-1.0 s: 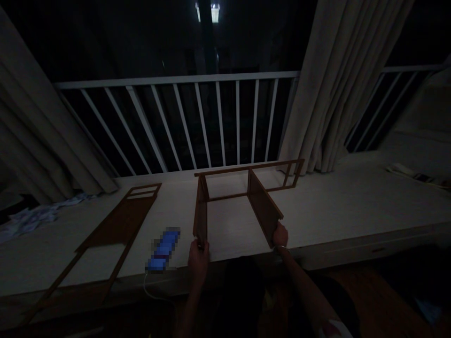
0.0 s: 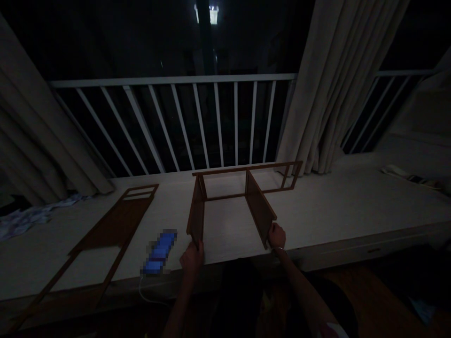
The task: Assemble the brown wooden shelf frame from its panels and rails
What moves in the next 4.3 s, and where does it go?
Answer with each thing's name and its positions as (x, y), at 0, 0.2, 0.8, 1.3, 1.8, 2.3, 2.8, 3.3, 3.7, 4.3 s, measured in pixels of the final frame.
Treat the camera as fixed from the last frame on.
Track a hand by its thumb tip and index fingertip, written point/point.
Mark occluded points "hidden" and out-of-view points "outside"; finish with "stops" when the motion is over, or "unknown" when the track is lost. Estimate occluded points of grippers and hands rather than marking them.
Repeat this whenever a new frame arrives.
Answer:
brown wooden side frame with two attached shelves: (250, 193) (249, 192) (246, 191) (247, 192) (247, 192) (247, 190) (241, 188) (233, 185) (231, 186) (229, 185)
left hand: (201, 242)/(197, 246) (198, 237)/(194, 244) (192, 226)/(186, 231) (215, 254)/(215, 260) (258, 232)/(243, 223) (253, 223)/(250, 222) (242, 217)/(239, 218) (224, 213)/(220, 211) (217, 213)/(212, 212) (213, 211)/(207, 214)

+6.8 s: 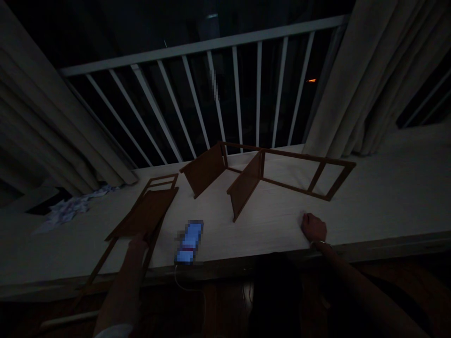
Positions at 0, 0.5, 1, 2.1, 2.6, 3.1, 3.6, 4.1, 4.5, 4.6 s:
brown wooden shelf panel: hidden hidden (84, 189) outside (366, 281) (305, 270) (280, 269) (278, 275) (279, 279) (278, 280)

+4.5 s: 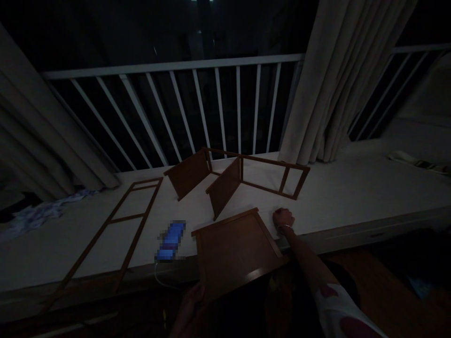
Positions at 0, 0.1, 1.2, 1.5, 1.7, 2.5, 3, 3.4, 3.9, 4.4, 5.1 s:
brown wooden shelf panel: (236, 252) (236, 252) (243, 255) (242, 256) (241, 255) (243, 255) (240, 236) (247, 263) (240, 265) (239, 264) (241, 267)
right hand: (277, 214)/(279, 213) (278, 213)/(279, 213) (269, 234)/(265, 235) (269, 236)/(265, 236) (271, 237)/(266, 236) (277, 238)/(270, 239) (291, 232)/(287, 238) (300, 252)/(288, 242) (286, 255)/(282, 250) (282, 253)/(276, 244) (276, 242)/(267, 244)

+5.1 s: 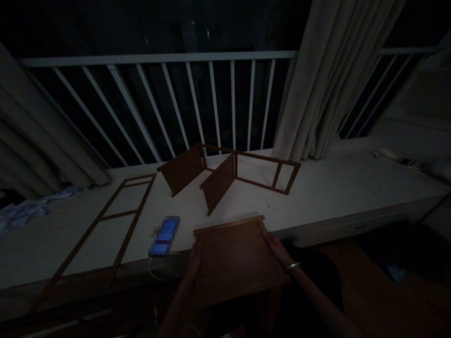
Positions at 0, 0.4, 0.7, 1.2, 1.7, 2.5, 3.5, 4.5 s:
left hand: (201, 243)/(202, 242) (201, 243)/(202, 242) (202, 243)/(204, 243) (202, 244)/(203, 242) (202, 243)/(203, 242) (204, 241)/(209, 241) (209, 252)/(201, 236) (231, 278)/(242, 263)

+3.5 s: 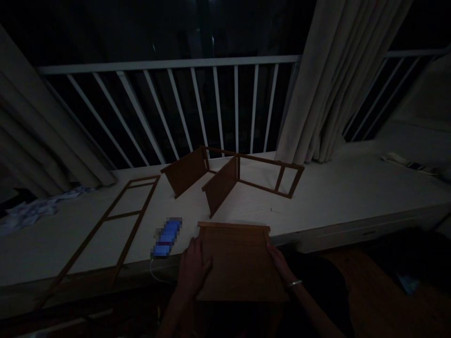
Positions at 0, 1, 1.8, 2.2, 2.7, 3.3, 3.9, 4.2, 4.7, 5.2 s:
brown wooden shelf panel: (236, 260) (234, 259) (236, 259) (235, 259) (238, 259) (245, 224) (244, 266) stops
left hand: (210, 255)/(202, 239) (231, 282)/(243, 267) (234, 284)/(244, 268) (235, 285)/(243, 269) (238, 284)/(250, 272) (236, 250)/(228, 236) (223, 269)/(225, 255) (221, 268)/(225, 255) (223, 265)/(223, 256) (219, 266)/(221, 265)
right hand: (271, 246)/(262, 247) (271, 244)/(263, 244) (272, 243)/(263, 243) (273, 244)/(264, 244) (285, 240)/(273, 240) (302, 228)/(289, 223) (273, 257)/(267, 252) (271, 256)/(265, 250) (270, 256)/(264, 250) (269, 261)/(263, 260)

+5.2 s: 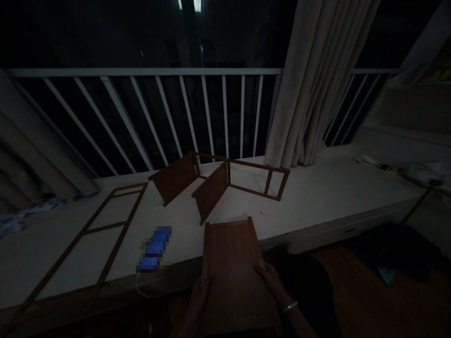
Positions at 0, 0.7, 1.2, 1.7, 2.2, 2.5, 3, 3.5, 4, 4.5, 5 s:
brown wooden shelf panel: (233, 271) (234, 265) (234, 264) (233, 265) (232, 264) (234, 262) (234, 263) (234, 264) (237, 265) stops
left hand: (210, 274)/(212, 272) (207, 264)/(212, 263) (207, 264)/(210, 262) (212, 271)/(210, 263) (211, 271)/(210, 264) (210, 268)/(208, 261) (209, 266)/(210, 262) (204, 269)/(210, 267) (207, 269)/(214, 268) stops
right hand: (259, 265)/(253, 264) (257, 261)/(253, 261) (258, 260)/(254, 260) (258, 264)/(253, 258) (258, 266)/(254, 258) (259, 265)/(255, 258) (260, 265)/(256, 258) (259, 267)/(256, 261) (262, 267)/(257, 264) (265, 265)/(259, 263) (263, 276)/(257, 268)

